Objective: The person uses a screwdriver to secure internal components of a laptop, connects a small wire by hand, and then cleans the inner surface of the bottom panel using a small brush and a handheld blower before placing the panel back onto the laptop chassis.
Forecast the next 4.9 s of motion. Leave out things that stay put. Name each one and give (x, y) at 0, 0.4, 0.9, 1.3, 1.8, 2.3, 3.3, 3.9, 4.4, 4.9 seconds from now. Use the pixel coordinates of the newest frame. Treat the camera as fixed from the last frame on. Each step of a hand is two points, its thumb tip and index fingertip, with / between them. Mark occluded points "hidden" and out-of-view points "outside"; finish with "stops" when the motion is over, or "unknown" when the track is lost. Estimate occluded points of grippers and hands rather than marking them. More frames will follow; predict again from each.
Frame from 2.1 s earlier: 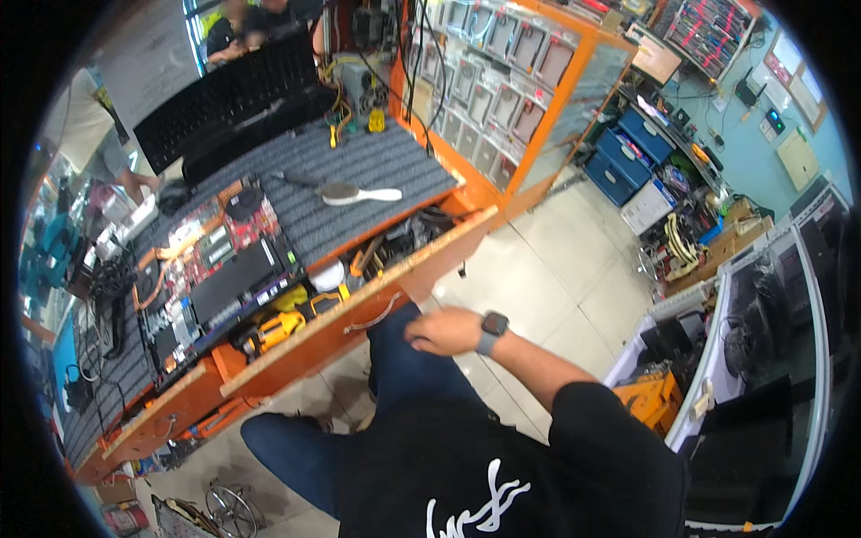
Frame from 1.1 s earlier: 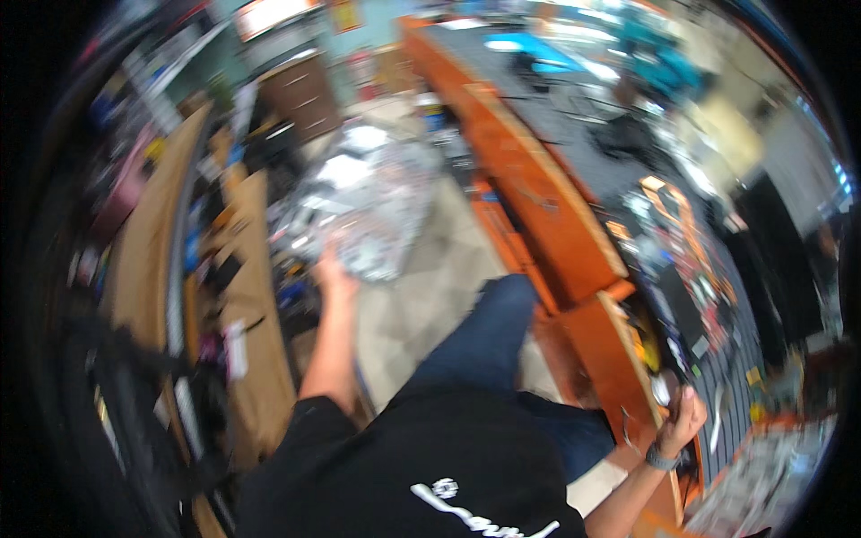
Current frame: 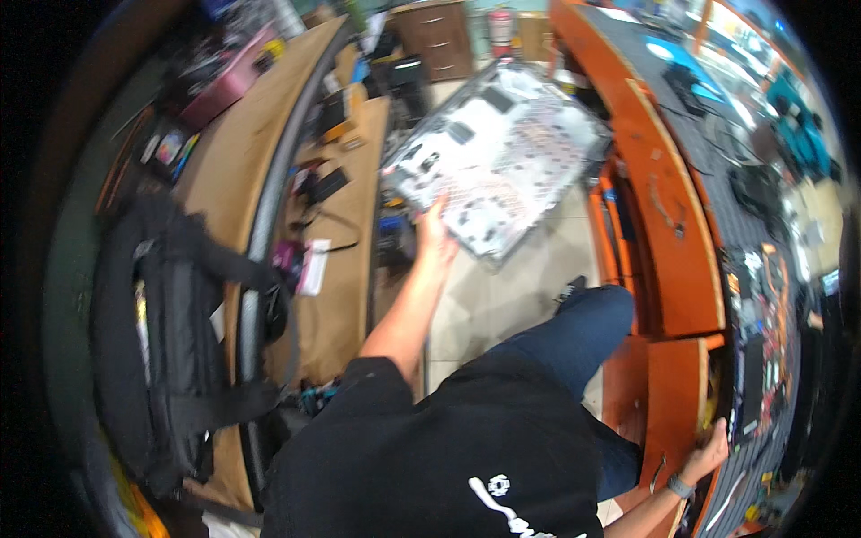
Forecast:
laptop bottom panel: (498, 159) (555, 88) (641, 4) (741, 122) (797, 339) (809, 230) (622, 37) (481, 69) (491, 70) (483, 76)
cream handheld blower: outside outside outside outside outside outside outside (586, 162) (539, 132) (524, 121)
left hand: (441, 191)/(443, 182) (470, 127)/(488, 125) (594, 44)/(614, 45) (778, 168)/(780, 174) (794, 249)/(792, 257) (761, 159)/(763, 161) (476, 26)/(509, 24) (437, 89)/(434, 84) (444, 81)/(445, 77) (451, 92)/(444, 84)
right hand: (723, 423)/(709, 442) (714, 449)/(699, 468) (705, 441)/(691, 459) (604, 497)/(578, 497) (481, 521)/(471, 512) outside outside (603, 195)/(580, 190) (551, 155)/(537, 155) (534, 142)/(522, 144)

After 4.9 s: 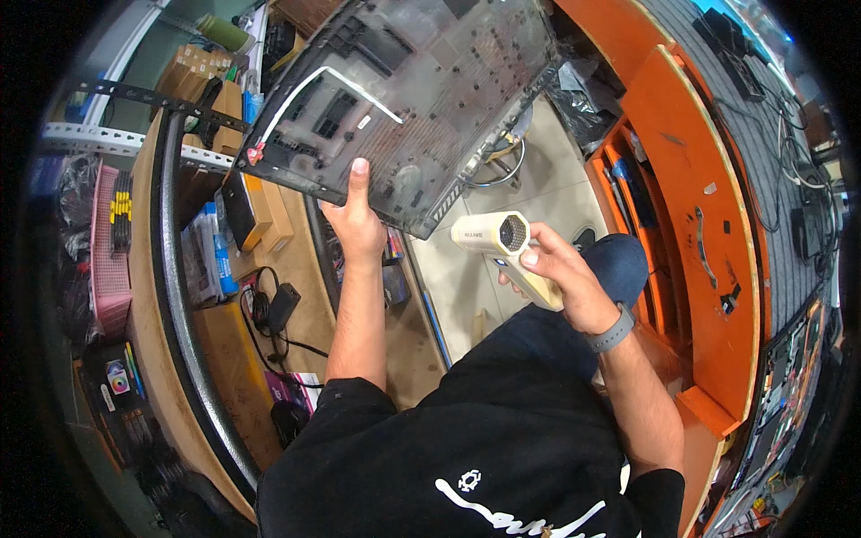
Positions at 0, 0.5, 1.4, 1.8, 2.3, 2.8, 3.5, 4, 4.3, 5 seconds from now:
laptop bottom panel: (404, 101) (423, 117) (479, 137) (479, 131) (462, 131) (462, 128) (468, 122) (468, 124) (472, 130) (480, 136)
cream handheld blower: (503, 247) (468, 282) (670, 157) (682, 123) (662, 187) (653, 208) (568, 268) (488, 317) (485, 288) (510, 311)
left hand: (361, 163)/(346, 143) (382, 180)/(382, 169) (399, 187)/(396, 173) (392, 186)/(388, 169) (376, 187)/(366, 167) (370, 186)/(360, 162) (381, 179)/(373, 163) (390, 183)/(385, 164) (398, 184)/(395, 165) (400, 185)/(394, 163)
right hand: (525, 253)/(504, 235) (488, 272)/(480, 243) (683, 177)/(661, 154) (686, 144)/(665, 133) (652, 188)/(642, 180) (628, 208)/(623, 203) (545, 255)/(540, 246) (489, 291)/(485, 276) (490, 274)/(482, 267) (519, 277)/(503, 280)

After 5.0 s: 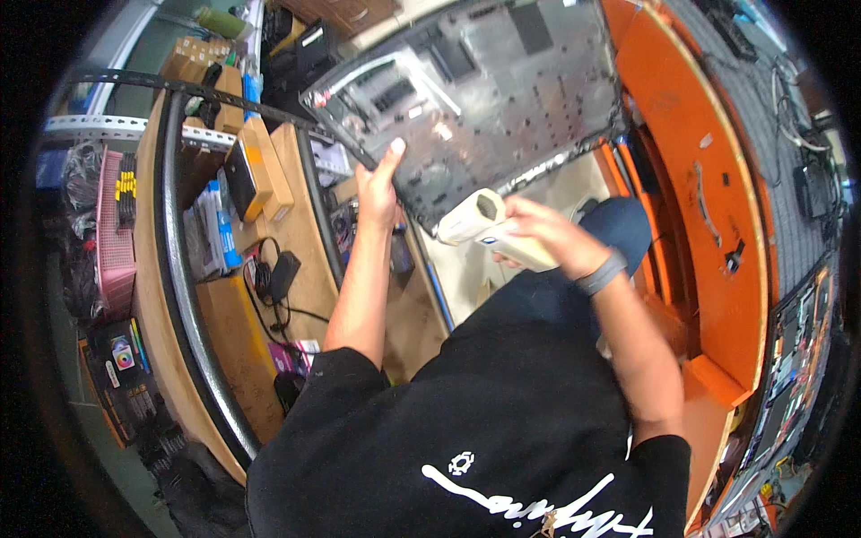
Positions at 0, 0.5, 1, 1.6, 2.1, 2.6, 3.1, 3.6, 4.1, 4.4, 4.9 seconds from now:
laptop bottom panel: (471, 97) (469, 122) (473, 123) (479, 120) (484, 117) (494, 115) (507, 114) (523, 106) (506, 96) stops
cream handheld blower: (487, 226) (675, 439) (583, 285) (748, 504) (686, 436) (602, 358) (523, 246) (507, 170) (585, 178) (670, 149) (670, 166)
left hand: (395, 145)/(389, 127) (396, 146)/(392, 127) (400, 147)/(395, 126) (405, 150)/(401, 131) (410, 139)/(413, 122) (419, 141)/(421, 119) (434, 142)/(431, 121) (444, 156)/(447, 138) (419, 148)/(412, 128) (400, 149)/(395, 128) (400, 150)/(394, 127)
right hand: (512, 225)/(497, 231) (716, 393)/(671, 414) (602, 295)/(602, 295) (750, 474)/(734, 493) unknown

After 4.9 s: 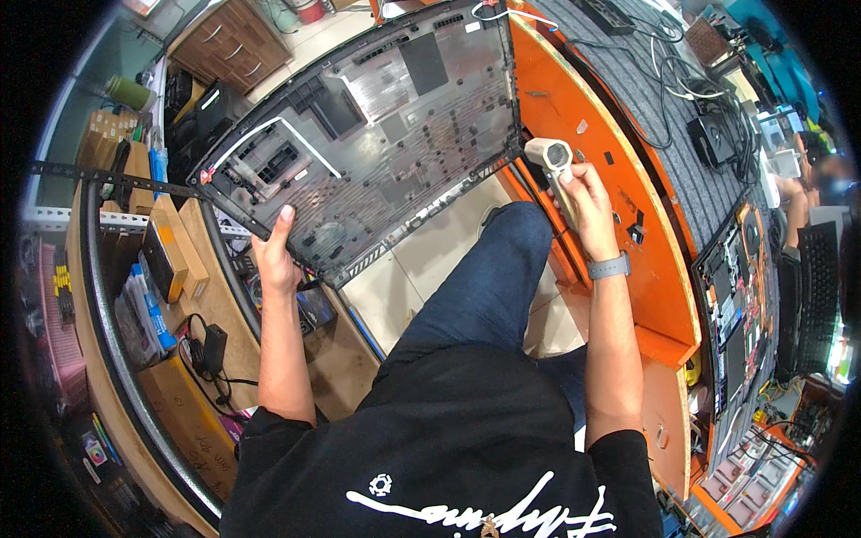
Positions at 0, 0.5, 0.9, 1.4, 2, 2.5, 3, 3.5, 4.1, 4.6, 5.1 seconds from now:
laptop bottom panel: (374, 141) (368, 142) (369, 141) (392, 151) (402, 158) (428, 152) (373, 148) (362, 136) (370, 120) (359, 119) (368, 117)
cream handheld blower: (552, 161) (515, 193) (506, 199) (501, 150) (474, 104) (316, 197) (552, 127) (486, 217) (406, 287) (403, 276) (397, 271)
left hand: (285, 210)/(278, 188) (289, 208)/(281, 188) (288, 206)/(285, 186) (302, 212)/(301, 189) (320, 215)/(317, 190) (339, 212)/(336, 188) (288, 214)/(288, 193) (276, 210)/(275, 190) (289, 196)/(290, 176) stops
right hand: (563, 178)/(558, 176) (534, 205)/(527, 201) (512, 219)/(508, 217) (517, 180)/(507, 166) (509, 125)/(499, 113) (357, 220)/(361, 171) (572, 148)/(562, 144) (506, 232)/(501, 227) (436, 290)/(434, 270) (421, 281)/(419, 278) (420, 274)/(413, 275)

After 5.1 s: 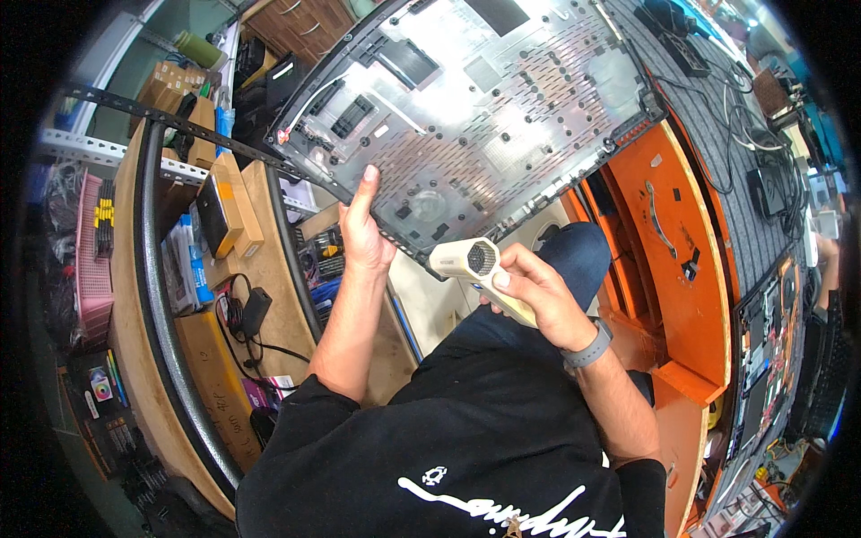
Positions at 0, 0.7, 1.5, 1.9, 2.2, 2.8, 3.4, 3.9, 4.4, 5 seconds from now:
laptop bottom panel: (464, 114) (469, 117) (484, 61) (645, 73) (686, 92) (801, 258) (791, 386) (747, 467) (743, 456) (746, 458)
cream handheld blower: (475, 266) (450, 254) (745, 486) (729, 499) stops
left hand: (370, 170)/(374, 150) (352, 169)/(371, 162) (333, 124)/(356, 111) (474, 61)/(481, 39) (549, 51)/(551, 36) (747, 156)/(757, 151) (777, 291)/(782, 297) (781, 427)/(778, 425) (779, 433)/(771, 440) (772, 401)/(768, 406)
right hand: (498, 273)/(488, 273) (472, 274)/(466, 258) (731, 509)/(743, 480) (722, 499)/(726, 508) (732, 474)/(741, 477) (745, 457)/(747, 461) (746, 486)/(747, 478) outside outside/(705, 528) outside/(712, 536)

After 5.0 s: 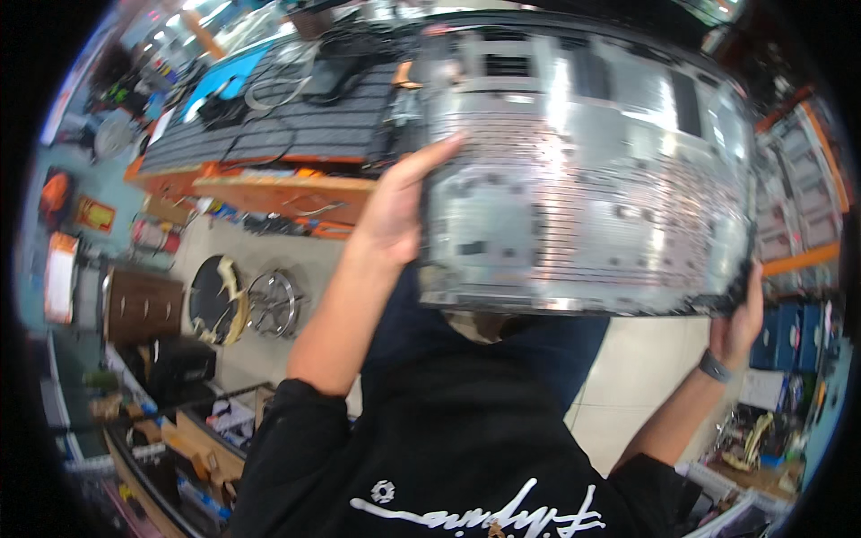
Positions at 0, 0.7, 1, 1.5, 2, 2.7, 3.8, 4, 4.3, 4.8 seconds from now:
laptop bottom panel: (589, 175) (271, 137) (188, 192) (123, 262) (117, 279) (116, 288) (112, 284) (110, 285) (112, 285) (115, 278)
white-handled brush: hidden hidden (468, 172) (261, 247) (239, 259) (219, 263) (214, 256) (209, 257) (213, 255) (217, 264)
left hand: (437, 139)/(468, 139) (192, 256)/(206, 229) (175, 273)/(178, 241) (137, 302)/(139, 288) (132, 315)/(137, 296) (129, 327)/(131, 316) (121, 327)/(123, 309) stops
right hand: (760, 269)/(744, 243) (710, 214)/(714, 208) (476, 192)/(471, 176) (262, 281)/(253, 261) (241, 279)/(234, 259) (222, 282)/(217, 267) (218, 280)/(204, 263) (213, 278)/(199, 260) (216, 277)/(200, 261) (223, 285)/(207, 269)

